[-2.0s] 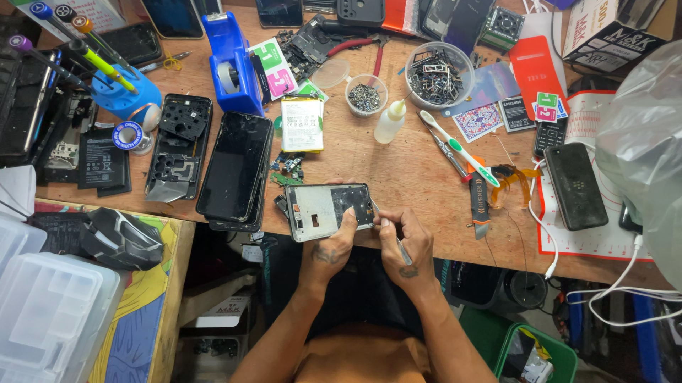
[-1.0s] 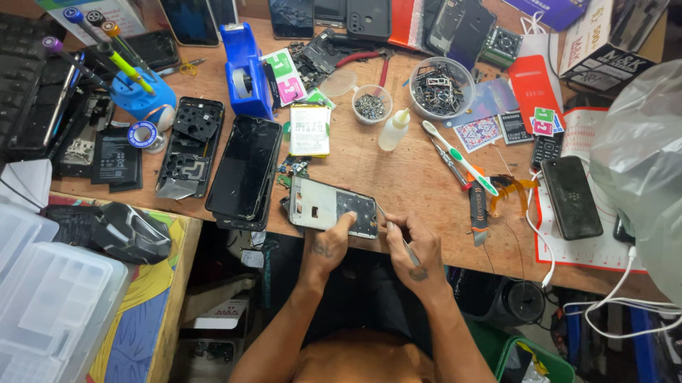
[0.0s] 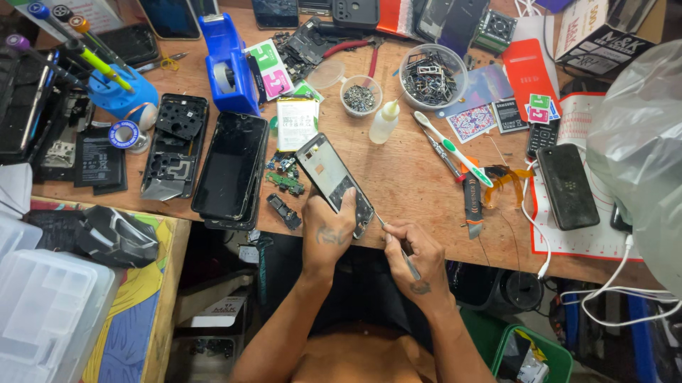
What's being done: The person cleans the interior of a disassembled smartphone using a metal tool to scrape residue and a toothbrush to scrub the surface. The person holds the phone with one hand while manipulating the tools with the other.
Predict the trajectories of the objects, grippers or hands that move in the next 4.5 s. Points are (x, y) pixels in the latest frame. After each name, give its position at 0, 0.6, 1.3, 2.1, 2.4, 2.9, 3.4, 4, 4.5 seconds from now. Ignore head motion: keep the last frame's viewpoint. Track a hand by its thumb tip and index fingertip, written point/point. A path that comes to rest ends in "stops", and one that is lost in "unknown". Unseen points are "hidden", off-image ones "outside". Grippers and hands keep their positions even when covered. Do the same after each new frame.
thin metal scraping tool: (401, 249) (393, 244) (394, 245) (393, 252) (390, 232) (386, 229) (389, 241) stops
left hand: (352, 188)/(347, 199) (344, 185)/(343, 191) (349, 196)/(323, 171) (350, 201)/(319, 172) stops
right hand: (391, 236)/(388, 228) (381, 235)/(382, 225) (385, 230)/(381, 222) (385, 235)/(382, 227) (379, 216)/(377, 208) (375, 215)/(373, 202) (380, 226)/(378, 216) stops

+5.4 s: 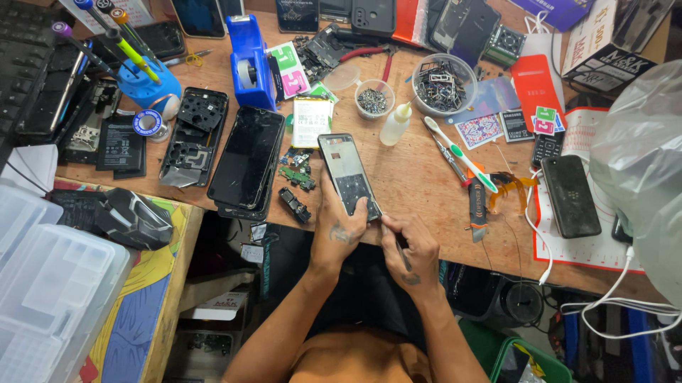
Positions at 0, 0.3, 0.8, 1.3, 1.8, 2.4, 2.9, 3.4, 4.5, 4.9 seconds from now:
thin metal scraping tool: (396, 240) (394, 240) (400, 236) (397, 241) (385, 205) (383, 204) (387, 218) (382, 211) (381, 190) (382, 185)
right hand: (386, 225)/(387, 216) (383, 224)/(384, 215) (390, 220)/(387, 210) (388, 225)/(385, 214) (375, 191)/(373, 182) (373, 192)/(371, 181) (375, 206)/(377, 195) (371, 199)/(372, 187) (367, 173)/(366, 165) (369, 172)/(369, 162)

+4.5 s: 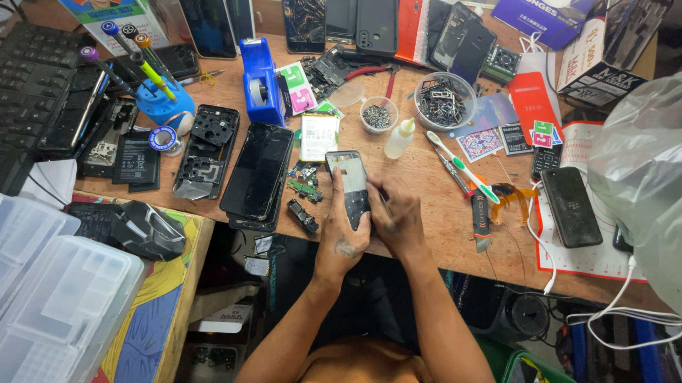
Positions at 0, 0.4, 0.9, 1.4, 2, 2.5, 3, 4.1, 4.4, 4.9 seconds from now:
thin metal scraping tool: (384, 202) (384, 197) (385, 204) (401, 229) (402, 249) (401, 246) (394, 236) (395, 238) (388, 220) (385, 213)
left hand: (366, 215)/(331, 164) (370, 216)/(331, 166) (367, 215)/(350, 171) (367, 213)/(346, 169) stops
right hand: (369, 186)/(368, 179) (372, 185)/(371, 175) (373, 191)/(372, 181) (390, 220)/(387, 209) (390, 236)/(389, 224) (390, 233)/(390, 220) (381, 227)/(382, 214) (383, 231)/(384, 219) (377, 211)/(377, 201) (373, 202)/(374, 193)

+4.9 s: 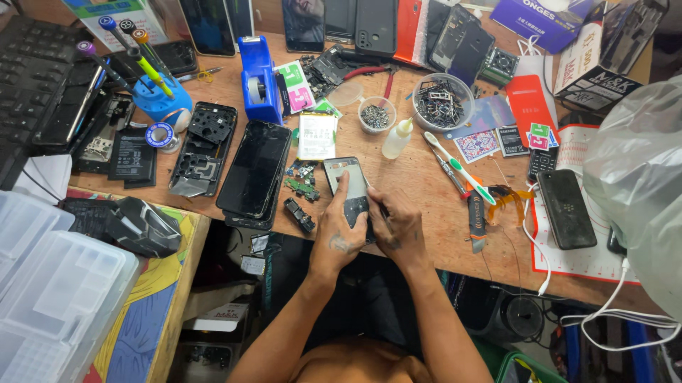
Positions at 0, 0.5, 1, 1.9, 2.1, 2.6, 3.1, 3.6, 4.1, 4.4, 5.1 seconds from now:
thin metal scraping tool: (383, 211) (398, 241) (393, 233) (386, 209) (390, 219) (389, 216) (390, 223) (389, 222) (387, 220) (389, 216) (380, 196)
right hand: (371, 200)/(372, 190) (387, 231)/(387, 220) (383, 221)/(384, 211) (374, 195)/(374, 188) (379, 207)/(379, 198) (378, 202)/(379, 197) (381, 209)/(380, 199) (379, 207)/(379, 199) (377, 203)/(376, 197) (378, 197)/(378, 192) (370, 182)/(370, 178)

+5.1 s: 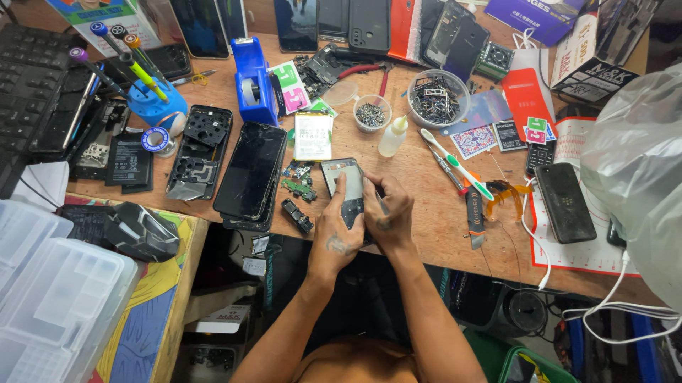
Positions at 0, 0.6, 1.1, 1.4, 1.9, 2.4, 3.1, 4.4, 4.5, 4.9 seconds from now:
disassembled smartphone frame: (350, 199) (349, 199) (350, 201) (353, 201) (355, 201) (355, 202) (361, 213) (367, 229) stops
thin metal scraping tool: (378, 196) (381, 204) (375, 195) (380, 193) (382, 197) (382, 199) (390, 210) (394, 226) (394, 227) (395, 213)
left hand: (362, 217)/(342, 172) (361, 218)/(340, 171) (360, 217)/(340, 170) (362, 220)/(344, 173) (364, 217)/(345, 171) (363, 218)/(345, 173) (367, 229)/(343, 174) (363, 210)/(358, 203) (359, 209)/(348, 185) (356, 204)/(345, 179)
right hand: (369, 182)/(368, 178) (369, 187)/(371, 184) (364, 190)/(366, 178) (370, 186)/(370, 179) (373, 192)/(373, 183) (372, 192)/(374, 184) (380, 196)/(380, 188) (384, 214)/(383, 203) (383, 211)/(384, 202) (383, 200)/(382, 195)

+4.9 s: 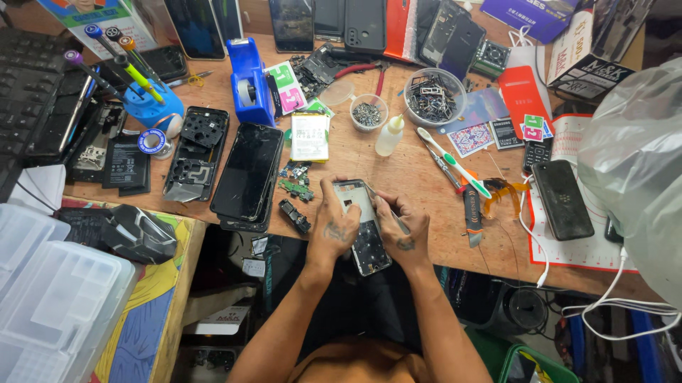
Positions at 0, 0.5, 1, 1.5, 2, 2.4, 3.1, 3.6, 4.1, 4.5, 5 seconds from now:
disassembled smartphone frame: (362, 226) (360, 226) (358, 225) (354, 223) (361, 256) (365, 232) (343, 227) (335, 222) (337, 218) (336, 217) (342, 226)
thin metal scraping tool: (390, 211) (390, 215) (394, 203) (406, 200) (406, 206) (420, 205) (401, 203) (404, 209) (407, 237) (400, 244) (388, 247)
left hand: (352, 202)/(341, 177) (353, 202)/(339, 180) (351, 201)/(339, 187) (348, 200)/(345, 182) (363, 216)/(374, 196) (384, 238)/(341, 177) (377, 230)/(354, 195) (365, 224)/(343, 188) (371, 220)/(350, 185) (365, 221)/(350, 186) (366, 223)/(353, 188)
right hand: (378, 198)/(377, 193) (379, 202)/(379, 196) (383, 198)/(378, 192) (401, 198)/(396, 188) (382, 210)/(382, 203) (402, 195)/(401, 194) (386, 200)/(386, 193) (416, 203)/(388, 190) (397, 230)/(395, 219) (392, 236)/(394, 237) (382, 239)/(389, 239)

